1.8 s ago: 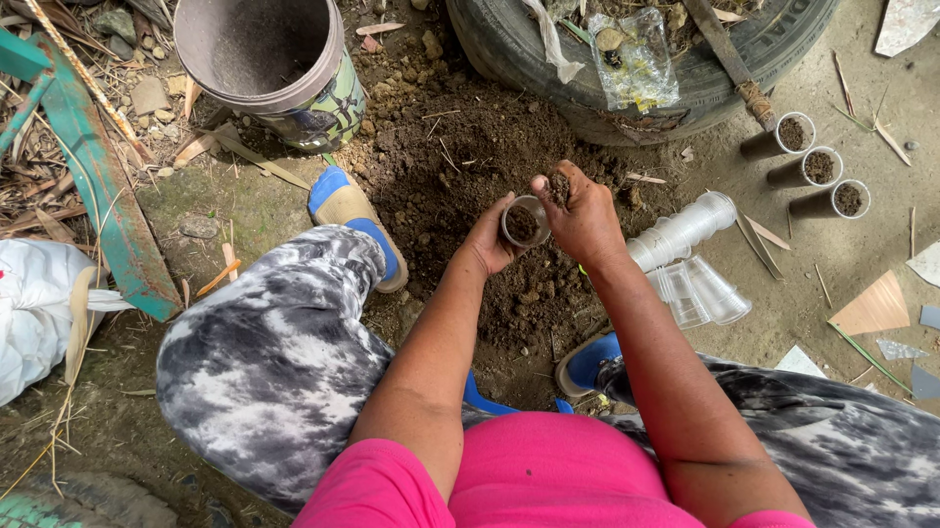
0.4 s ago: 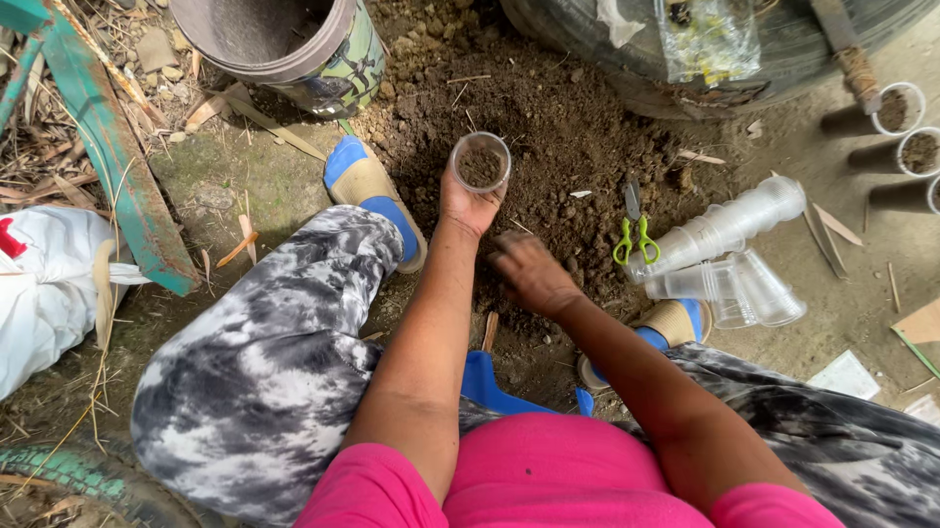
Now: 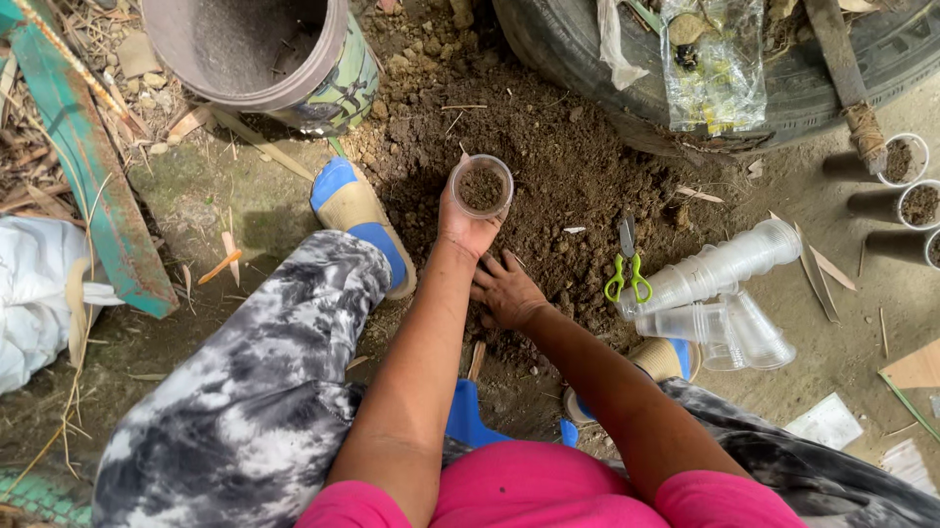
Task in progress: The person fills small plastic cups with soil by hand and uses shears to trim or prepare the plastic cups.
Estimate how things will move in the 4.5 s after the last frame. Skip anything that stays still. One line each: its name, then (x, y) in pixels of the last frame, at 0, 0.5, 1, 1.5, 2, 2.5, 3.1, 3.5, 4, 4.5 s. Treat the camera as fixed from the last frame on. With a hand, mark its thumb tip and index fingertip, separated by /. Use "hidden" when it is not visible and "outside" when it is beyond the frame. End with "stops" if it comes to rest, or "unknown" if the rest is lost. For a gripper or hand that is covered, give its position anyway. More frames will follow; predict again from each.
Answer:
clear plastic cup with soil: (482, 186) (494, 211) (527, 253) (528, 256) (534, 256) (538, 246) (543, 244) (544, 274) (513, 233) (618, 319)
left hand: (457, 164)/(478, 163) (468, 188)/(487, 190) (505, 223)/(525, 230) (513, 229)/(537, 239) (522, 234)/(546, 246) (525, 229)/(555, 247) (512, 222)/(540, 227) (529, 236)/(554, 246) (500, 220)/(533, 229) (532, 230)/(528, 228)
right hand: (483, 331)/(459, 285) (549, 285)/(543, 259) (544, 306)/(523, 266) (508, 289)/(536, 256) (526, 295)/(529, 270) (522, 318)/(522, 287) (548, 289)/(591, 262) (513, 316)/(543, 292) (545, 327)/(583, 246) (556, 342)/(610, 260)

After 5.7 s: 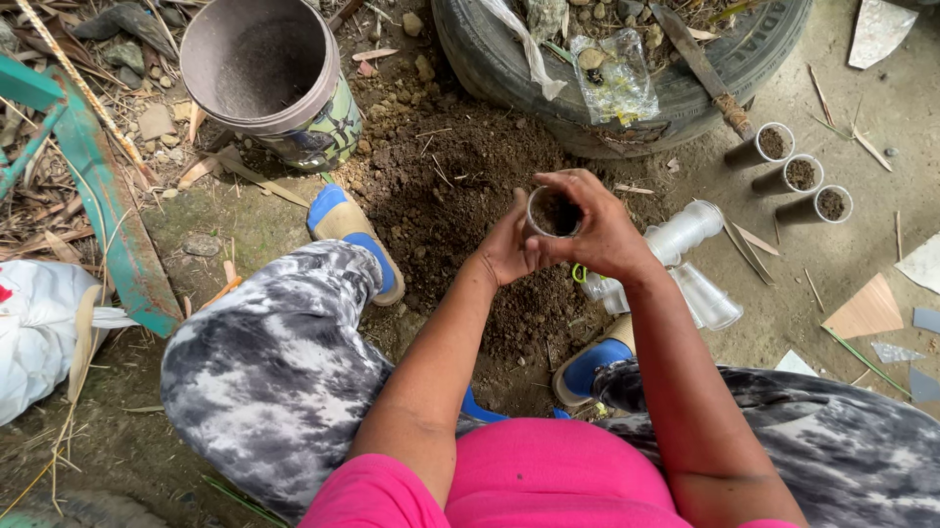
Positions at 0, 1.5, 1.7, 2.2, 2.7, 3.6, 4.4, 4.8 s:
clear plastic cup with soil: (554, 213) (514, 214) (524, 219) (516, 225) (520, 231) (533, 224) (503, 231) (515, 237)
left hand: (520, 189)/(560, 204) (488, 197)/(514, 198) (497, 197)/(518, 200) (490, 205)/(508, 209) (501, 210)/(521, 216) (513, 200)/(532, 205) (485, 211)/(505, 217) (511, 206)/(525, 209)
right hand: (530, 248)/(534, 174) (547, 221)/(561, 217) (553, 208)/(565, 208) (532, 240)/(533, 216) (532, 242)/(539, 226) (547, 220)/(543, 207) (631, 149)/(640, 125) (575, 199)/(569, 192)

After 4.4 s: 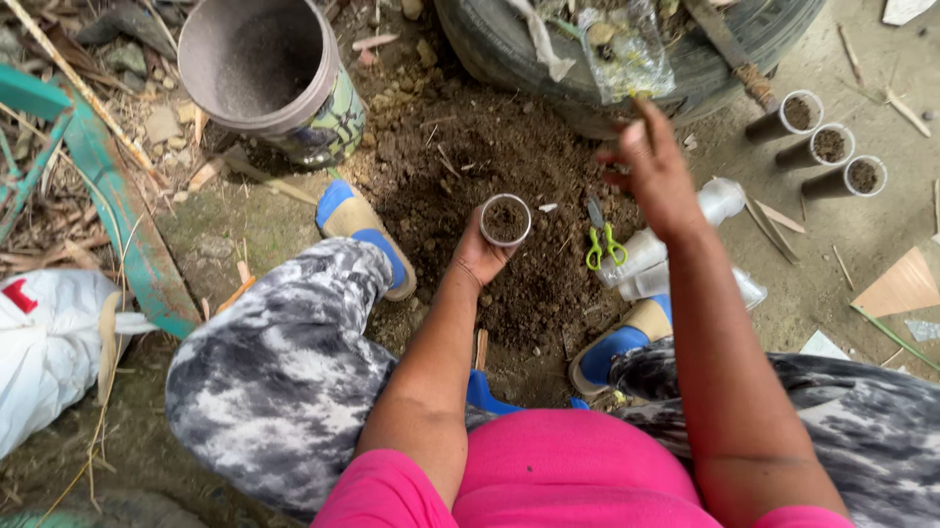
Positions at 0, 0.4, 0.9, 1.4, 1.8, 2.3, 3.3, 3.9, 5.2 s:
clear plastic cup with soil: (505, 221) (519, 227) (545, 231) (512, 186) (466, 197) (473, 203) (518, 225) (529, 222) (521, 209)
left hand: (486, 202)/(507, 207) (513, 196)/(528, 198) (536, 201)/(557, 209) (495, 179)/(515, 174) (446, 195)/(462, 185) (450, 197)/(469, 189) (497, 201)/(518, 205) (510, 198)/(534, 202) (496, 187)/(517, 190)
right hand: (632, 131)/(642, 105) (576, 186)/(570, 179) (564, 239)/(564, 227) (564, 208)/(560, 192) (537, 273)/(506, 250) (536, 279)/(505, 263) (522, 226)/(511, 206) (524, 210)/(525, 197) (557, 188)/(563, 177)

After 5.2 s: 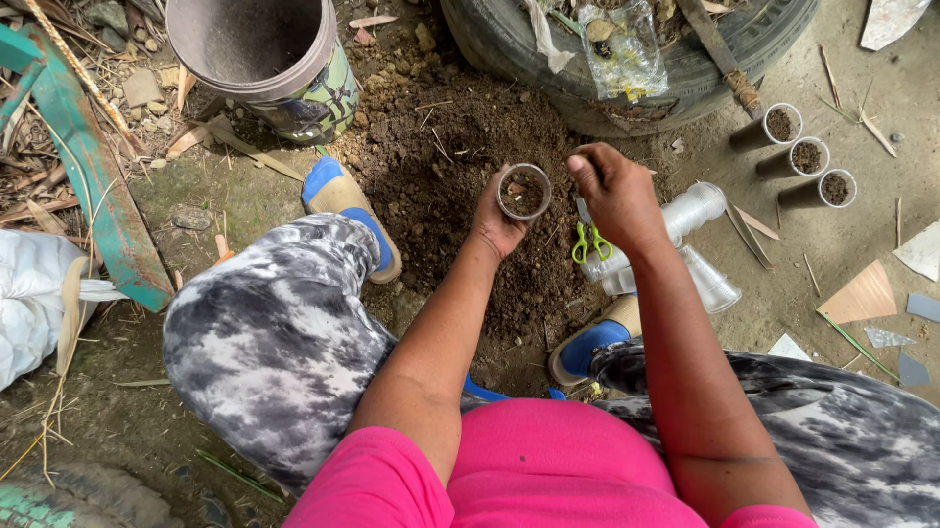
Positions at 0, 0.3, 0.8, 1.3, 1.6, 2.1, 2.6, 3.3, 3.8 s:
clear plastic cup with soil: (523, 192) (512, 186) (540, 208) (538, 199) (545, 205) (548, 204) (547, 181) (561, 138) (565, 140)
left hand: (500, 168)/(520, 174) (486, 170)/(507, 176) (521, 180)/(540, 192) (518, 176)/(538, 191) (528, 180)/(547, 196) (527, 172)/(549, 189) (515, 156)/(535, 167) (535, 114)/(557, 124) (536, 114)/(560, 125)
right hand: (567, 167)/(573, 158) (580, 192)/(584, 182) (546, 212)/(539, 189) (554, 187)/(563, 180) (558, 197)/(567, 181) (540, 196)/(561, 175) (576, 157)/(585, 137) (609, 61)/(600, 57) (609, 62)/(611, 59)

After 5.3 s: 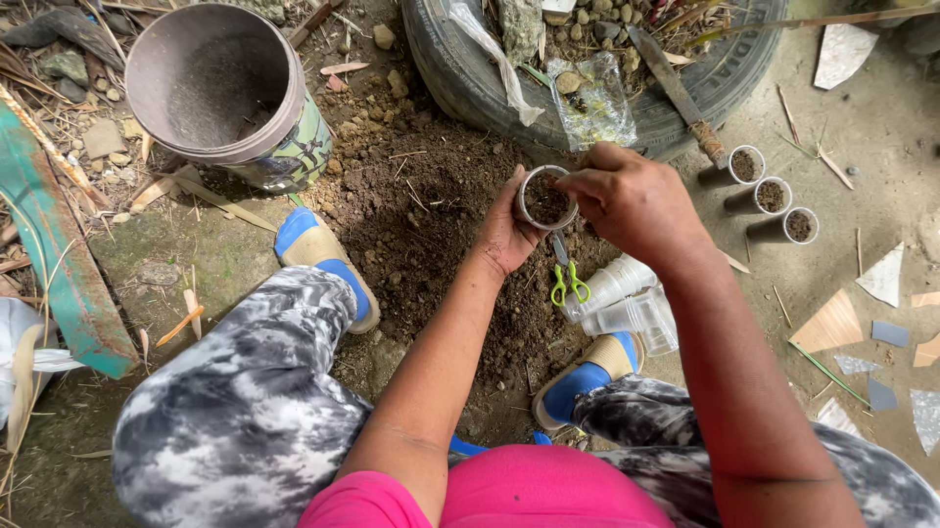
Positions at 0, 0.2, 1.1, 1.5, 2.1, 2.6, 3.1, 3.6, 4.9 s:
clear plastic cup with soil: (546, 199) (545, 203) (543, 205) (544, 203) (539, 201) (536, 202) (529, 200) (446, 177) (496, 231)
left hand: (513, 171)/(542, 177) (512, 176)/(540, 178) (509, 179)/(540, 180) (510, 177)/(540, 177) (503, 179)/(533, 178) (503, 179)/(531, 179) (494, 182)/(523, 182) (420, 179)/(445, 169) (471, 212)/(489, 212)
right hand: (576, 192)/(561, 186) (565, 226)/(546, 213) (562, 222)/(544, 217) (570, 232)/(545, 209) (562, 220)/(547, 206) (556, 225)/(539, 208) (561, 218)/(548, 206) (550, 245)/(547, 244) (512, 305)/(511, 294)

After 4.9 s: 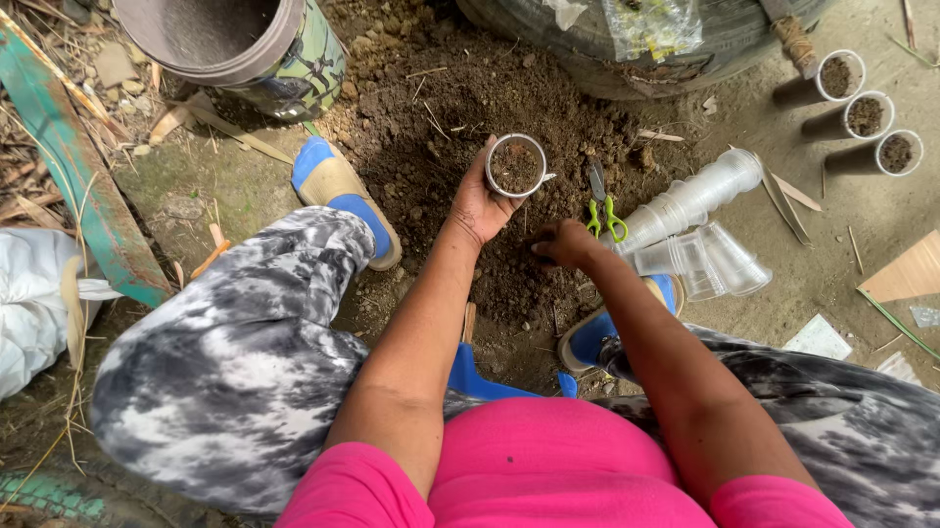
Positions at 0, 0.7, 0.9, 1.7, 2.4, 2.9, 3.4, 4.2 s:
clear plastic cup with soil: (515, 166) (530, 200) (534, 197) (532, 186) (536, 189) (509, 190) (514, 193) (525, 197)
left hand: (486, 143)/(509, 144) (507, 176)/(529, 181) (510, 175)/(530, 178) (505, 168)/(533, 173) (509, 170)/(532, 169) (481, 177)/(506, 180) (487, 176)/(507, 175) (498, 175)/(525, 178)
right hand: (535, 249)/(534, 237) (520, 199)/(546, 191) (528, 213)/(523, 193) (542, 193)/(536, 176) (527, 189)/(533, 172) (567, 226)/(571, 205) (503, 216)/(527, 198) (534, 207)/(533, 213)

